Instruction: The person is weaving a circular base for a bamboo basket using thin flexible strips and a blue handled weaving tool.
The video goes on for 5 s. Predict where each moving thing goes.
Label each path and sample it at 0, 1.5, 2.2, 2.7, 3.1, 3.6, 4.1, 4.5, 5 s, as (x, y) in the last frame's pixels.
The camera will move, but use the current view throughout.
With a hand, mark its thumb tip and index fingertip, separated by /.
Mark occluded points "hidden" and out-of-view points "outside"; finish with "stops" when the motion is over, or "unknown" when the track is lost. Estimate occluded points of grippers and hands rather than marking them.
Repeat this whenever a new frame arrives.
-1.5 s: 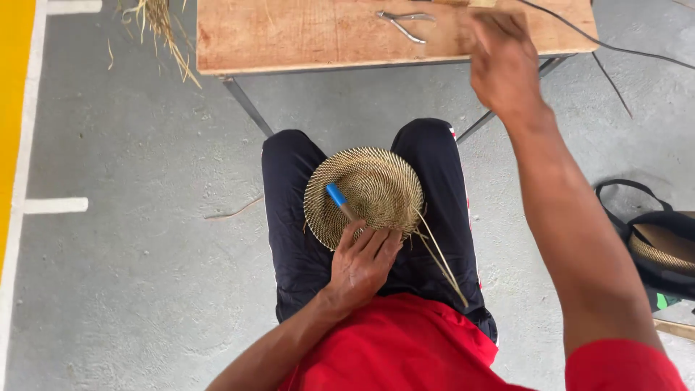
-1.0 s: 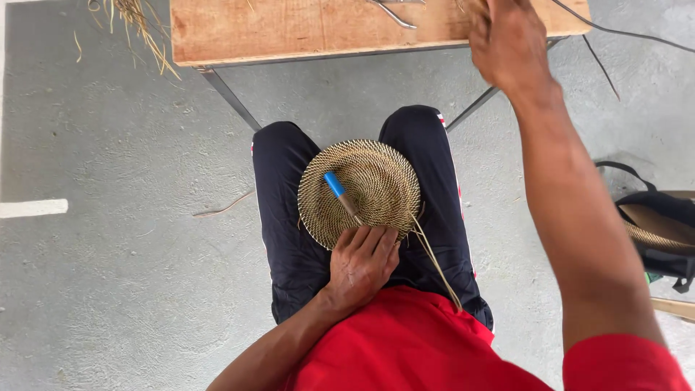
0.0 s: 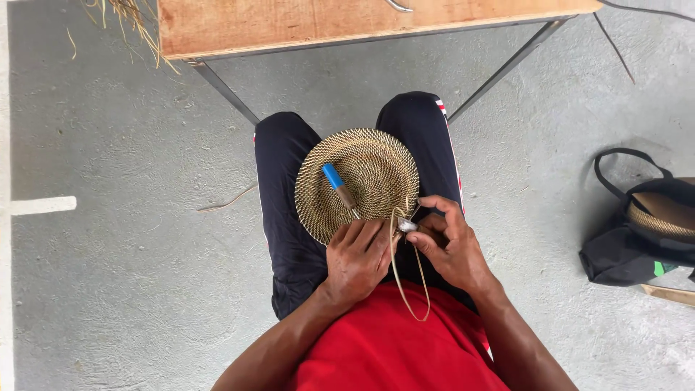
small wooden-handled knife: (419, 229) (449, 217) (422, 234) (425, 231) (426, 226) (430, 224) (458, 213) (433, 224) (434, 229)
right hand: (410, 236)/(426, 198) (450, 216)/(457, 188) (415, 244)/(424, 207) (421, 235)/(427, 206) (419, 238)/(420, 210) (424, 238)/(421, 212) (444, 226)/(439, 204) (425, 239)/(424, 214) (429, 235)/(429, 205)

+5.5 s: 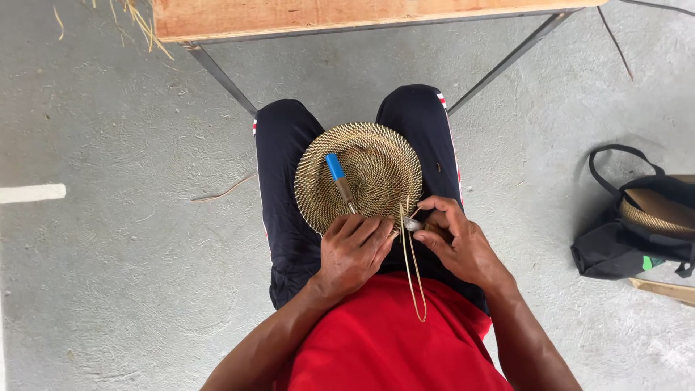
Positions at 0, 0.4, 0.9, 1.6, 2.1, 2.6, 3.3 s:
small wooden-handled knife: (425, 227) (422, 229) (423, 226) (426, 225) (436, 216) (456, 207) (436, 164)
left hand: (392, 236)/(392, 220) (392, 235)/(391, 221) (391, 234)/(390, 219) (393, 235)/(391, 220) (393, 236)/(391, 221) (391, 236)/(390, 222) (316, 174)/(306, 159)
right hand: (418, 237)/(424, 203) (415, 240)/(422, 204) (417, 237)/(421, 203) (419, 236)/(418, 206) (428, 230)/(422, 206) (453, 219)/(446, 201) (417, 168)/(430, 175)

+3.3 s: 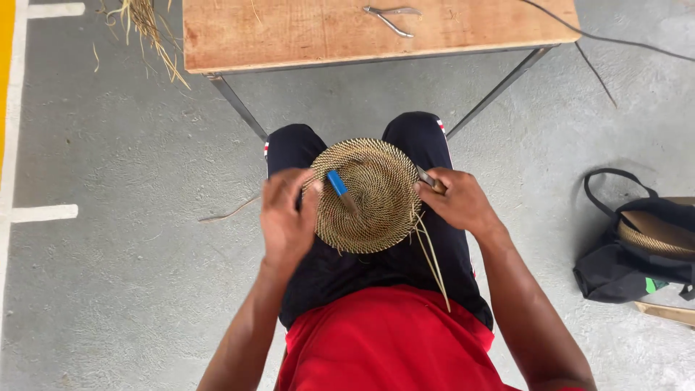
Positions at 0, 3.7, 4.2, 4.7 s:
round woven basket base: (363, 195) (381, 233) stops
small wooden-handled knife: (433, 182) outside (315, 185) (377, 175)
long thin bamboo strip: hidden hidden (192, 110) (268, 63)
right hand: (416, 186)/(428, 193) outside (280, 197)/(248, 170) (334, 186)/(316, 191)

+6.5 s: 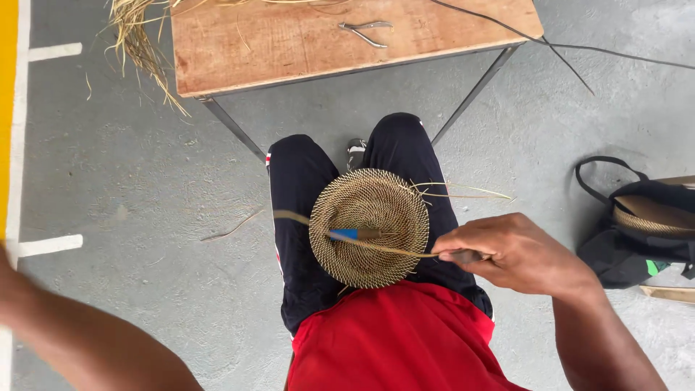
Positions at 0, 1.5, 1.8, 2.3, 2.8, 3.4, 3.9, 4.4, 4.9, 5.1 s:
small wooden-handled knife: (468, 256) (453, 181) (460, 178) (504, 144) (437, 179) (428, 176) (487, 141) (419, 191) (431, 177) (445, 165)
long thin bamboo strip: (293, 217) (297, 287) (292, 298) (352, 227) (375, 211) (301, 256) (371, 210) (375, 202) (375, 188) (375, 184)
right hand: (453, 259)/(439, 244) (428, 167)/(415, 158) (429, 160)/(420, 153) (483, 117)/(470, 111) (407, 162)/(395, 162) (399, 167)/(390, 154) (458, 121)/(449, 122) (387, 182)/(378, 170) (405, 160)/(395, 150) (417, 149)/(410, 135)

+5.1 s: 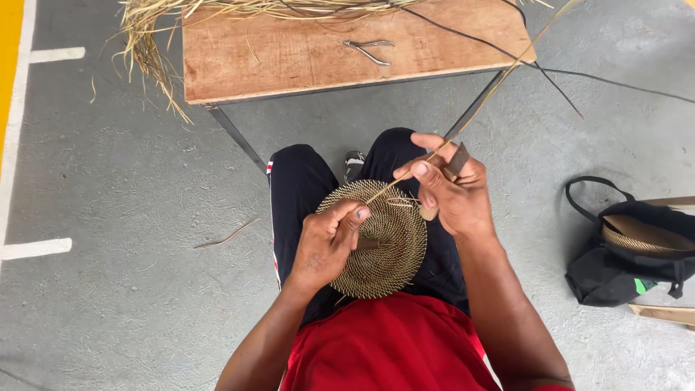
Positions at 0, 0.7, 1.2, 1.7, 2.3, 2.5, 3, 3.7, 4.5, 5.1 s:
small wooden-handled knife: (446, 178) (539, 123) (419, 183) (422, 183) (447, 169) (447, 168) (495, 141) (423, 197) (497, 155) (433, 197)
long thin bamboo strip: (378, 194) (391, 181) (367, 201) (371, 205) (376, 207) (378, 207) (387, 187) (384, 224) (387, 197) (387, 193)
left hand: (365, 210)/(372, 213) (355, 233)/(362, 239) (360, 217)/(357, 203) (358, 227)/(363, 218) (349, 240)/(358, 241) (350, 242)/(362, 244) (341, 239)/(346, 239) (377, 240)/(376, 234) (359, 223)/(362, 223) (387, 202)/(380, 189)
right hand: (420, 162)/(413, 149) (531, 91)/(525, 82) (385, 173)/(380, 165) (393, 169)/(383, 159) (420, 154)/(412, 139) (422, 151)/(415, 142) (469, 117)/(468, 116) (404, 175)/(393, 190) (497, 120)/(476, 116) (405, 179)/(401, 182)

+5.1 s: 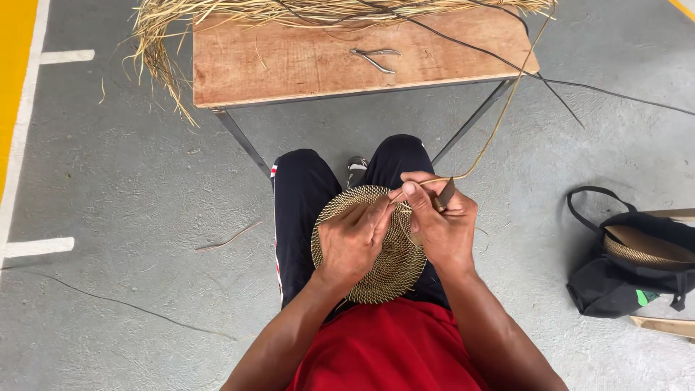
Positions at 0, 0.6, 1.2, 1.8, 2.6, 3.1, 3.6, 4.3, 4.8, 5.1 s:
small wooden-handled knife: (438, 205) (443, 201) (446, 204) (451, 199) (452, 200) (448, 196) (460, 202) (494, 174) (459, 192) (451, 191)
long thin bamboo strip: (392, 200) (393, 208) (389, 210) (390, 209) (388, 227) (385, 226) (389, 229) (396, 208) (389, 213) (383, 213)
left hand: (392, 209)/(385, 196) (387, 221)/(381, 209) (378, 228)/(376, 219) (374, 233)/(372, 226) (369, 251)/(370, 253) (363, 252)/(366, 251) (351, 249)/(356, 247) (338, 232)/(338, 226) (353, 238)/(354, 235) (359, 233)/(356, 228)
right hand: (411, 187)/(407, 190) (420, 183)/(412, 169) (425, 180)/(414, 178) (428, 177)/(421, 166) (426, 182)/(415, 172) (425, 177)/(414, 175) (441, 184)/(430, 181) (485, 144)/(470, 142) (440, 171)/(427, 160) (422, 173)/(414, 164)

